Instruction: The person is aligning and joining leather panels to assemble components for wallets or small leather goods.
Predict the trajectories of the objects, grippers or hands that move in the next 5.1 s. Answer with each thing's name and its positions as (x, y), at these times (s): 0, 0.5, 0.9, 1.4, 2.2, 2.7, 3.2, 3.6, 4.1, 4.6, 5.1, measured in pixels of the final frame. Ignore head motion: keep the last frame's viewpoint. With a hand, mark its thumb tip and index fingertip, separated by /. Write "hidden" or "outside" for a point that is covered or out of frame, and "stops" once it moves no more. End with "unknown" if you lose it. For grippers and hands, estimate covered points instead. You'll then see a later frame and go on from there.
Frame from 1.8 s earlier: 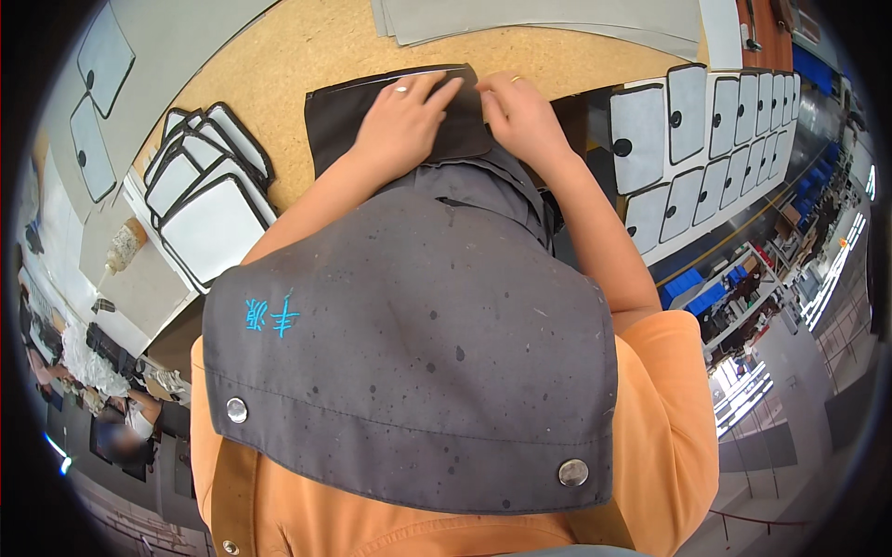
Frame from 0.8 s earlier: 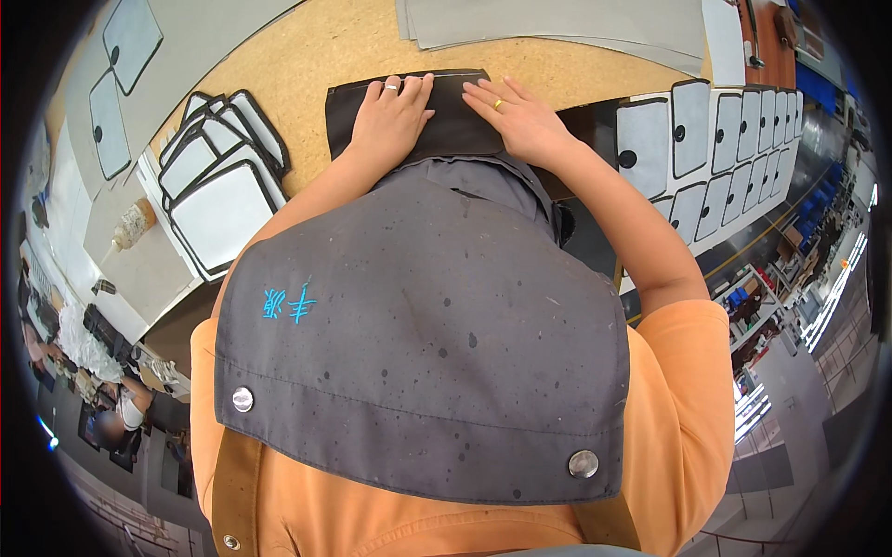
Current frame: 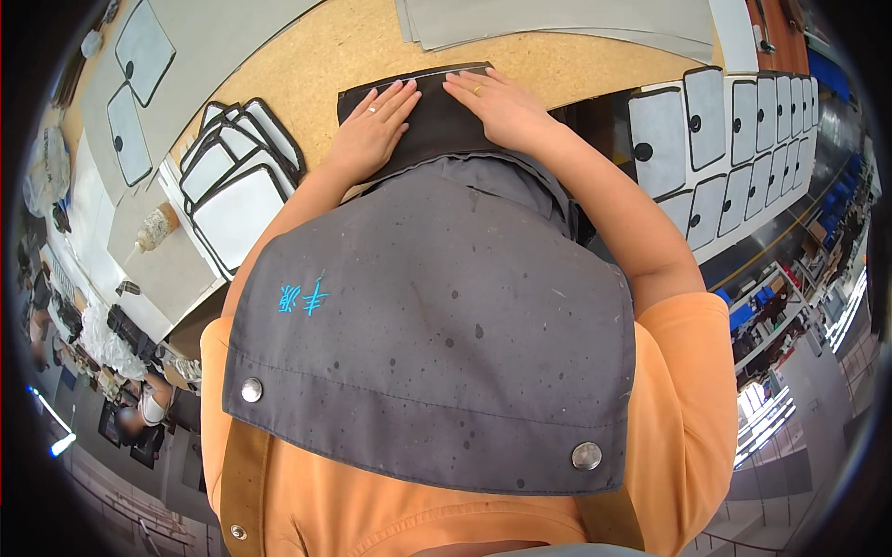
dark brown leather panel: (421, 118) (421, 110) (413, 82) (410, 62) outside outside outside outside outside outside outside
left hand: (410, 126)/(418, 93) (452, 127)/(449, 103) (434, 119)/(443, 100) (427, 112)/(440, 107) outside outside unknown
right hand: (485, 109)/(450, 84) (491, 120)/(503, 146) (481, 84)/(488, 110) (470, 29)/(500, 25) outside outside unknown

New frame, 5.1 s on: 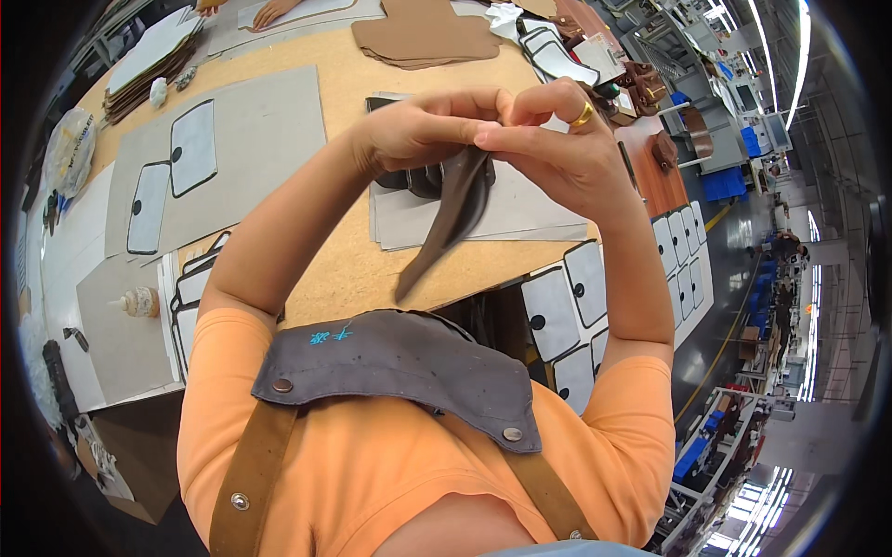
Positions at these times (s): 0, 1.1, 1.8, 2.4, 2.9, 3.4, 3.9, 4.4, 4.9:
dark brown leather panel: (457, 202) (439, 197) (445, 210) (446, 218) (444, 229) (445, 256) (446, 258) (439, 271) (433, 272)
left hand: (494, 123)/(518, 134) (402, 173)/(410, 162) (414, 180)/(421, 178) (422, 190)/(427, 185) (425, 205)/(430, 199) (434, 215)/(434, 216) (432, 222)/(437, 219) (435, 235)/(434, 231) (436, 237)/(432, 236)
right hand: (505, 150)/(485, 142) (492, 189)/(493, 184) (493, 203)/(494, 195) (490, 209)/(493, 201) (494, 213)/(497, 208) (487, 242)/(488, 227) (487, 243)/(492, 234) (477, 261)/(482, 246) (456, 277)/(472, 256)

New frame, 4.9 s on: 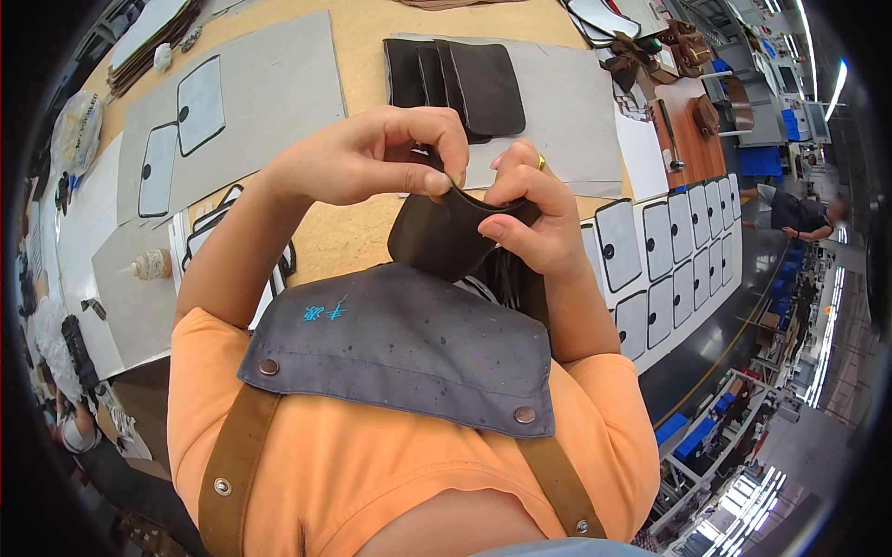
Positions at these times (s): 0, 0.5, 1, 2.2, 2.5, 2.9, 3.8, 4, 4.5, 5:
dark brown leather panel: (443, 231) (432, 225) (426, 223) (428, 205) (439, 212) (436, 216) (401, 200) (399, 200) (409, 211) (417, 238)
left hand: (446, 191)/(443, 189) (456, 221)/(455, 204) (458, 220)/(455, 203) (437, 192)/(434, 184) (439, 204)/(433, 188) (444, 201)/(438, 188) (430, 175)/(424, 170) (425, 170)/(424, 168) (430, 198)/(425, 181) (425, 234)/(428, 215)
right hand: (470, 238)/(490, 213) (474, 232)/(489, 216) (469, 228)/(484, 218) (473, 210)/(482, 188) (472, 210)/(486, 196) (468, 209)/(478, 199) (452, 193)/(463, 185) (453, 200)/(462, 189) (452, 206)/(463, 194) (451, 245)/(461, 229)

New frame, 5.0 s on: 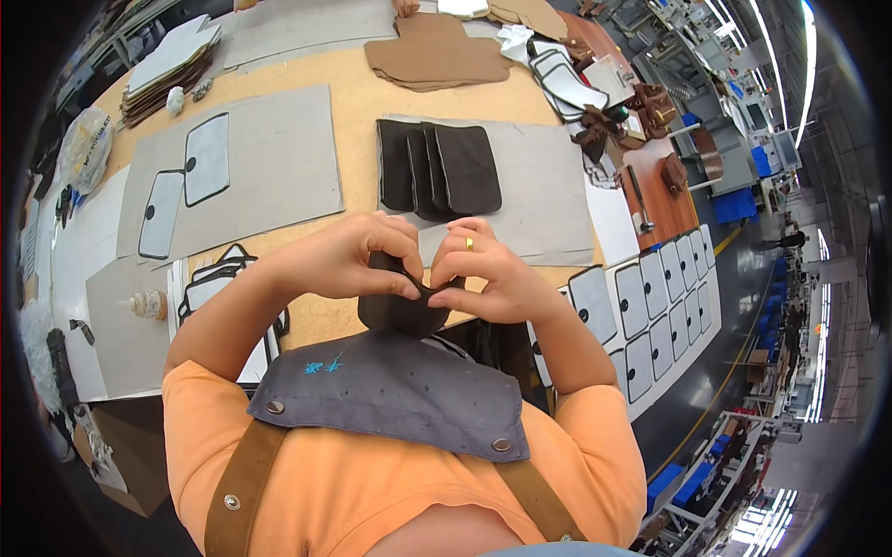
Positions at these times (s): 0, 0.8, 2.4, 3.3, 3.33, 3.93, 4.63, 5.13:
dark brown leather panel: (404, 304) (398, 293) (376, 271) (399, 264) (399, 264) (399, 268) (383, 269) (392, 278)
left hand: (411, 300)/(414, 285) (406, 288)/(399, 277) (401, 252)/(400, 246) (401, 256)/(404, 246) (401, 255)/(405, 246) (397, 258)/(399, 248) (364, 229)/(371, 227) (400, 265)/(393, 259)
right hand: (433, 310)/(442, 297) (437, 297)/(436, 275) (417, 260)/(425, 259) (419, 258)/(428, 258) (419, 258)/(427, 258) (418, 262)/(425, 258) (436, 271)/(439, 264) (425, 272)/(427, 266)

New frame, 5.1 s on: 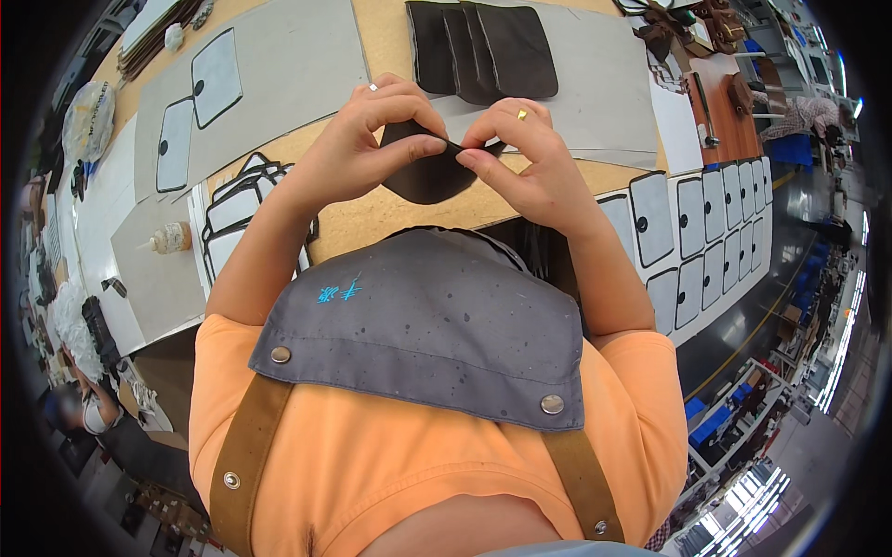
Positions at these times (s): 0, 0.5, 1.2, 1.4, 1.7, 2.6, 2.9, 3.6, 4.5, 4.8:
dark brown leather panel: (429, 167) (436, 181) (444, 168) (448, 136) (483, 43) (418, 138) (428, 140) (433, 141) (424, 182) (422, 188)
left hand: (440, 151)/(431, 144) (431, 152)/(423, 148) (460, 136)/(452, 129) (410, 34)/(441, 45) (352, 56)/(390, 53) (350, 122)/(376, 115) (372, 114)/(388, 98) (398, 110)/(409, 99) (418, 139)/(422, 150) (435, 166)/(432, 159)
right hand: (471, 160)/(474, 152) (489, 158)/(490, 143) (478, 145)/(480, 141) (539, 71)/(530, 75) (599, 62)/(585, 55) (466, 108)/(459, 90) (468, 102)/(465, 94) (482, 109)/(482, 103) (458, 176)/(460, 154) (457, 182)/(464, 168)

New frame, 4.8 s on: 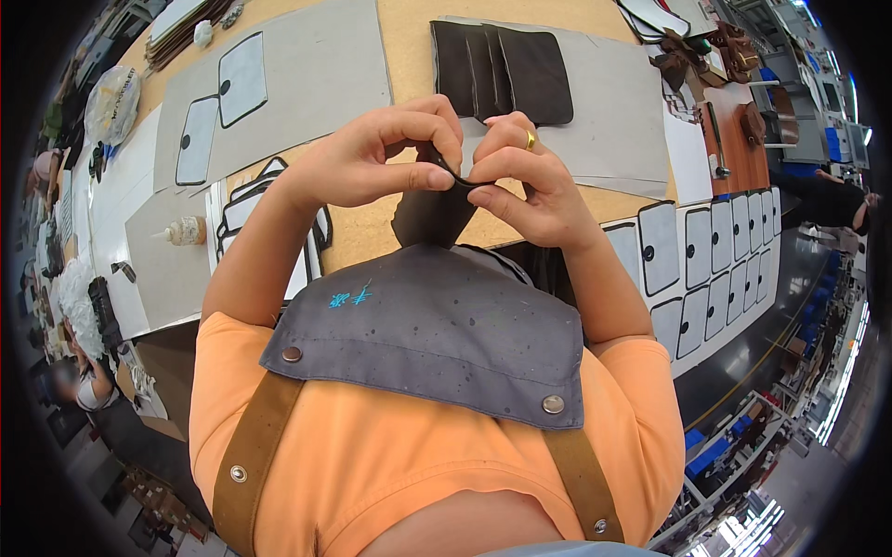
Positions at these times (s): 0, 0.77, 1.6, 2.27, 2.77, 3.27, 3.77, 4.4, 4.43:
dark brown leather panel: (435, 206) (452, 194) (470, 180) (434, 187) (418, 182) (420, 181) (415, 184) (462, 118) (462, 118)
left hand: (449, 187)/(446, 180) (450, 166)/(443, 155) (463, 142)/(454, 142) (451, 146)/(442, 144) (446, 161)/(441, 155) (443, 156)/(441, 156) (422, 107)/(441, 131) (371, 100)/(401, 100) (378, 102)/(403, 102)
right hand: (469, 203)/(476, 190) (486, 172)/(493, 163) (504, 149)/(506, 142) (484, 163)/(493, 161) (461, 168)/(469, 164) (454, 160)/(462, 162) (463, 149)/(467, 159) (566, 134)/(544, 126) (566, 135)/(544, 128)

